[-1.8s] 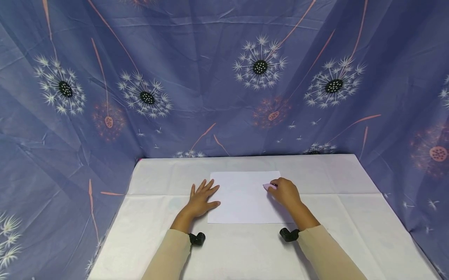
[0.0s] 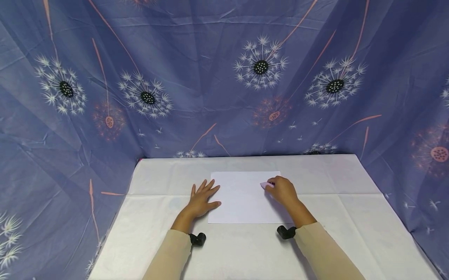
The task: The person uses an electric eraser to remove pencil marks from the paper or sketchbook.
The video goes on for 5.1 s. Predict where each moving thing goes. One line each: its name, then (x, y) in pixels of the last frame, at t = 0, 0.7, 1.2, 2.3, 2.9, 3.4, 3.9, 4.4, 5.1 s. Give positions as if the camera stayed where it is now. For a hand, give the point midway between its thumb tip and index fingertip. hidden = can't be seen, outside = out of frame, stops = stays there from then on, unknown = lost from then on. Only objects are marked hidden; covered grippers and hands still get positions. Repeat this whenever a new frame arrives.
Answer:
lilac electric eraser: (267, 185) (272, 188) (273, 190) (272, 191) (273, 192) stops
right hand: (271, 185) (275, 188) (277, 190) (277, 191) (278, 192) stops

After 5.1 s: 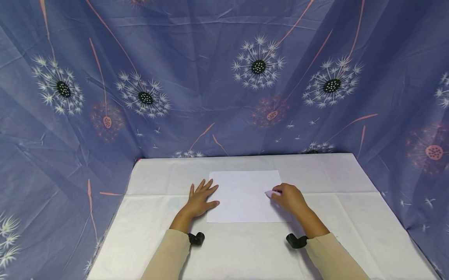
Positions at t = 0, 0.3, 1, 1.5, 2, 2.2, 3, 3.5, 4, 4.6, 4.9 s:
lilac electric eraser: (272, 194) (272, 194) (271, 196) (270, 197) (270, 197) (270, 198) (270, 199) (269, 199) (267, 200) stops
right hand: (276, 194) (276, 194) (276, 196) (275, 198) (275, 198) (275, 198) (274, 200) (273, 200) stops

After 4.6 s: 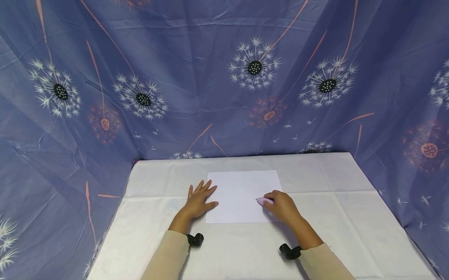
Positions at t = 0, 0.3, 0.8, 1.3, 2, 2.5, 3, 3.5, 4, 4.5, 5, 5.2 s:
lilac electric eraser: (263, 201) (264, 201) (262, 201) (262, 201) (262, 201) (258, 202) (261, 201) (258, 202) (259, 202) (258, 201) (256, 202) (254, 202)
right hand: (268, 201) (268, 201) (266, 201) (266, 202) (266, 202) (262, 202) (266, 202) (263, 202) (263, 203) (262, 202) (260, 202) (258, 203)

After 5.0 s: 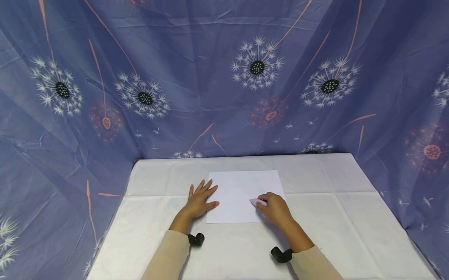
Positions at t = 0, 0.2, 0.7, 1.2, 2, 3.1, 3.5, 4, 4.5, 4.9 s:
lilac electric eraser: (257, 202) (255, 202) (254, 202) (253, 204) (248, 204) (251, 203) (248, 203) (242, 204) (242, 204) (247, 203)
right hand: (261, 203) (259, 203) (259, 203) (256, 204) (252, 205) (254, 204) (252, 205) (246, 206) (246, 205) (249, 204)

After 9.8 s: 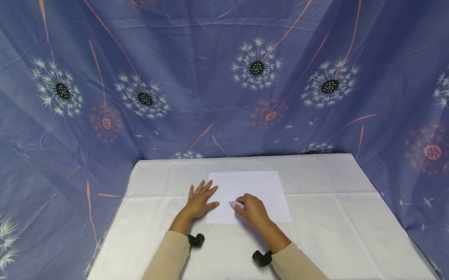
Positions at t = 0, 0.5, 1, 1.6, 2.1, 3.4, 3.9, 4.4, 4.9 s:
lilac electric eraser: (236, 205) (237, 204) (241, 201) (242, 200) (241, 201) (244, 199) stops
right hand: (240, 205) (241, 204) (245, 201) (246, 200) (245, 200) (248, 200) stops

